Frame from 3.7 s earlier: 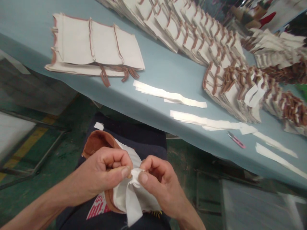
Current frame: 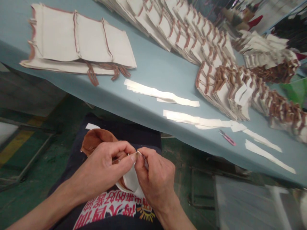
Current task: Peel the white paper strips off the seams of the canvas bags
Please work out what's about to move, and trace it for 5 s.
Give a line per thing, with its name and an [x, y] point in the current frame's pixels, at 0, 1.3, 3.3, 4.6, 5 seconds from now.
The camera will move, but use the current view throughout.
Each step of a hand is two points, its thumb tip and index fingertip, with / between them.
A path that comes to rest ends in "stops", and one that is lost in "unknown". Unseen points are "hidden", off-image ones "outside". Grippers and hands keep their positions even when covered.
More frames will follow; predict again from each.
cream canvas bag with brown lining: [115, 163] [111, 172] [113, 177] stops
white strip: [136, 160] [138, 197] [140, 193] [137, 194] [136, 190]
left hand: [136, 157]/[134, 167] [122, 191]/[111, 191] unknown
right hand: [141, 152]/[134, 157] [128, 184]/[135, 189] [130, 166]/[138, 179] [126, 168]/[133, 181] [129, 167]/[133, 182]

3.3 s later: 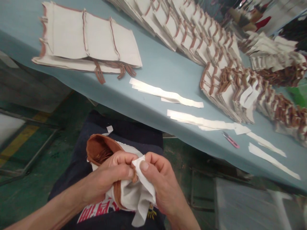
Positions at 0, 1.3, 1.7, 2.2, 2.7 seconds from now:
white strip: [146, 188] [142, 190] [140, 186] [138, 169] [138, 173]
right hand: [137, 162]/[143, 176] [133, 164]/[137, 178] [135, 164]/[138, 178] [143, 163]/[138, 171] [141, 163]/[138, 172]

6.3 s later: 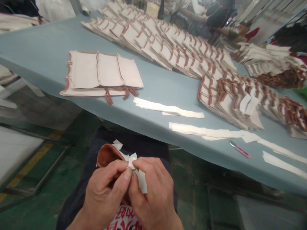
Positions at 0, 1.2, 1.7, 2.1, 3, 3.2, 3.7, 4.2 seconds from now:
cream canvas bag with brown lining: [121, 169] [130, 181] [118, 180] [120, 175] [121, 171] [122, 172] [122, 171] [121, 167]
white strip: [135, 167] [141, 155] [139, 176] [140, 169] [134, 167] [134, 166] stops
left hand: [128, 169]/[135, 179] [126, 163]/[138, 170] [91, 170]/[101, 194] [108, 179]/[108, 195] [133, 154]/[122, 174] [133, 153]/[118, 173] [129, 148]/[121, 172] [134, 163]/[132, 172]
right hand: [136, 170]/[131, 168] [142, 153]/[139, 159] [137, 164]/[137, 174] [137, 161]/[140, 169] [138, 165]/[136, 172] [139, 163]/[137, 171] [139, 163]/[138, 170] [137, 165]/[137, 171]

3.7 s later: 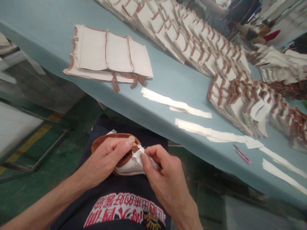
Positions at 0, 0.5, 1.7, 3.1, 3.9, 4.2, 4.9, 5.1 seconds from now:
cream canvas bag with brown lining: [126, 161] [125, 157] [127, 152] [127, 155] [124, 162] [122, 164] [122, 164] [125, 160]
white strip: [139, 155] [139, 156] [139, 164] [141, 175] [135, 170] [131, 167] [130, 167] [130, 170]
left hand: [136, 139]/[124, 162] [139, 154]/[136, 163] [133, 157]/[136, 164] [130, 165]/[133, 172] [129, 155]/[131, 164] [126, 160]/[128, 165] [132, 158]/[124, 173] [127, 154]/[122, 168]
right hand: [144, 155]/[141, 162] [142, 157]/[140, 162] [143, 157]/[142, 166] [141, 161]/[141, 163] [138, 150]/[140, 155] [132, 176]/[136, 170] [130, 176]/[132, 175] [141, 177]/[144, 171]

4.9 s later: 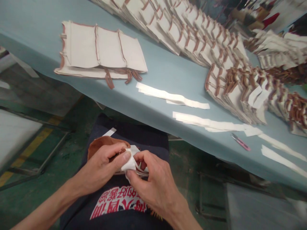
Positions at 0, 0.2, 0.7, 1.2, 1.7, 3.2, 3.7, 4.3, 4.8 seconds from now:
cream canvas bag with brown lining: [121, 158] [123, 155] [126, 142] [129, 138] [129, 140] [129, 143] [126, 146] [122, 156] [123, 153]
white strip: [129, 162] [129, 163] [132, 149] [132, 155] [135, 157] [144, 157] [137, 156] [129, 162] [142, 162]
left hand: [130, 152]/[124, 168] [125, 149]/[122, 163] [122, 142]/[123, 152] [124, 144]/[123, 156] [126, 145]/[127, 156] [125, 151]/[131, 156] [124, 149]/[124, 160] [127, 149]/[127, 160] [124, 147]/[119, 165]
right hand: [130, 170]/[132, 169] [140, 169]/[142, 164] [132, 163]/[141, 145] [131, 163]/[132, 155] [131, 153]/[134, 170] [139, 150]/[137, 156] [132, 149]/[132, 156] [133, 154]/[138, 161] [163, 156]/[163, 155]

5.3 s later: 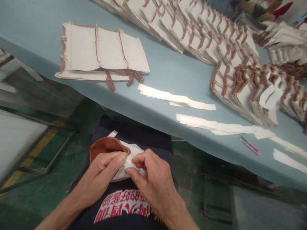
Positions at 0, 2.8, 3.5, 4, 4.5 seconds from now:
cream canvas bag with brown lining: [122, 158] [124, 152] [127, 155] [124, 162] [133, 157]
white strip: [132, 164] [125, 189] [134, 194] [131, 192] [127, 212]
left hand: [127, 154]/[119, 177] [109, 161]/[125, 165] [123, 161]/[130, 168] [127, 158]/[119, 168] [134, 177]/[110, 190]
right hand: [128, 162]/[132, 168] [132, 164]/[138, 167] [143, 166]/[141, 171] [136, 169]/[140, 172] [141, 183]/[138, 200]

